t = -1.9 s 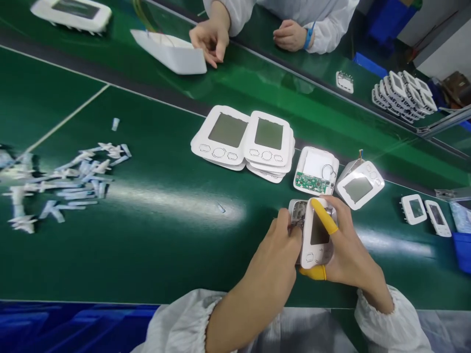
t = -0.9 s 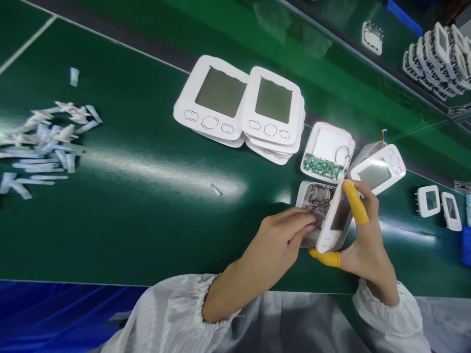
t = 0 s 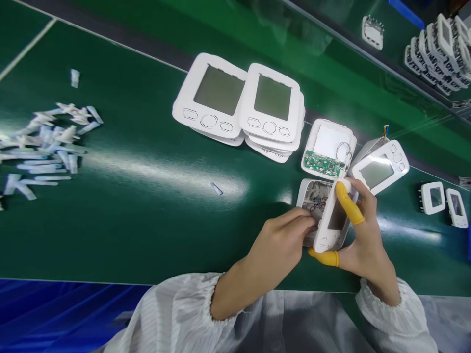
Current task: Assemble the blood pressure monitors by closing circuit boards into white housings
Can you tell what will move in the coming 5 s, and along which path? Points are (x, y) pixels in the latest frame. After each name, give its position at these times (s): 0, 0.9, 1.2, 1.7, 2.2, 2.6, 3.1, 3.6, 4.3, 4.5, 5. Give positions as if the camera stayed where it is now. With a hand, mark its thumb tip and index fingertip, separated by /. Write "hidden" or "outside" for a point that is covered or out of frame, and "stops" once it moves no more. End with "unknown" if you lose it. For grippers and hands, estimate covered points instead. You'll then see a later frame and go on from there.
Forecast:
white front panel with screen: (335, 216) (334, 220) (330, 219) (329, 216) (333, 217) (329, 217) (318, 219) (322, 218) (334, 220) stops
white wedge-shaped housing base: (313, 208) (314, 208) (311, 205) (312, 203) (311, 211) (305, 209) (303, 210) (318, 223) (313, 218) (313, 215) (314, 212)
left hand: (303, 221)/(319, 231) (309, 223)/(318, 233) (302, 222)/(311, 239) (301, 220)/(310, 240) (300, 214)/(312, 210) (311, 226)/(315, 226) (305, 222)/(310, 212) (305, 225)/(306, 205) (300, 232)/(321, 212) (305, 235)/(327, 211) (301, 242)/(337, 218)
right hand: (313, 241)/(336, 187) (311, 241)/(339, 193) (309, 242)/(327, 198) (312, 236)/(316, 204) (312, 240)/(331, 191) (308, 237)/(318, 197) (305, 239)/(308, 204) (324, 232)/(337, 206) (310, 238)/(355, 204) stops

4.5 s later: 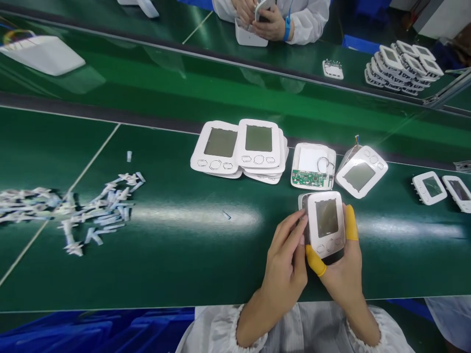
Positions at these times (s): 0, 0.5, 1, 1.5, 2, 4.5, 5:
white front panel with screen: (326, 223) (327, 223) (319, 222) (315, 221) (286, 235) (373, 288) (347, 282)
white wedge-shaped housing base: (305, 222) (307, 219) (300, 220) (296, 222) (297, 231) (383, 263) (331, 274)
left hand: (301, 241)/(313, 215) (301, 249)/(323, 220) (297, 245)/(316, 236) (293, 242)/(294, 216) (288, 236)/(278, 219) outside/(355, 272) (344, 306)/(335, 244)
right hand: (307, 243)/(344, 206) (309, 243)/(340, 207) (305, 243)/(326, 212) (301, 241)/(327, 211) (300, 275)/(316, 249) (432, 239)/(383, 226) (385, 232)/(351, 221)

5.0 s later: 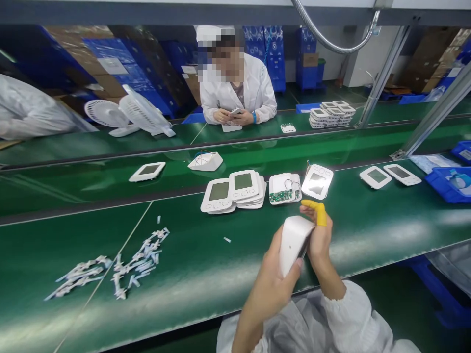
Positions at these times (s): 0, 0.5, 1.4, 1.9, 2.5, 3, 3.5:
white wedge-shaped housing base: (294, 243) (297, 270) hidden hidden (287, 267) (289, 261) (295, 258)
left hand: (304, 259)/(293, 224) (278, 231)/(287, 248) unknown
right hand: (317, 205)/(301, 208) (296, 230)/(288, 244) unknown

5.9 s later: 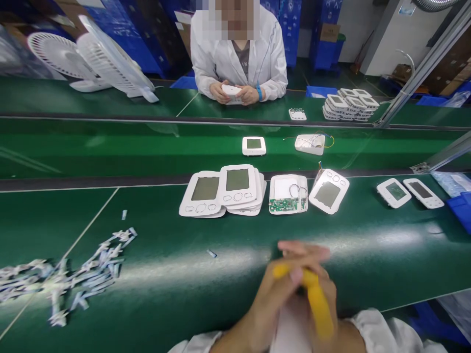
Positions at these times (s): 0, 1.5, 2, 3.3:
white front panel with screen: hidden (249, 291) (271, 309) (315, 268)
white wedge-shaped housing base: (293, 324) (266, 285) (272, 280) (300, 269)
right hand: (299, 270)/(284, 253) (267, 339)/(283, 271) (280, 315)/(289, 261) (316, 298)/(299, 280)

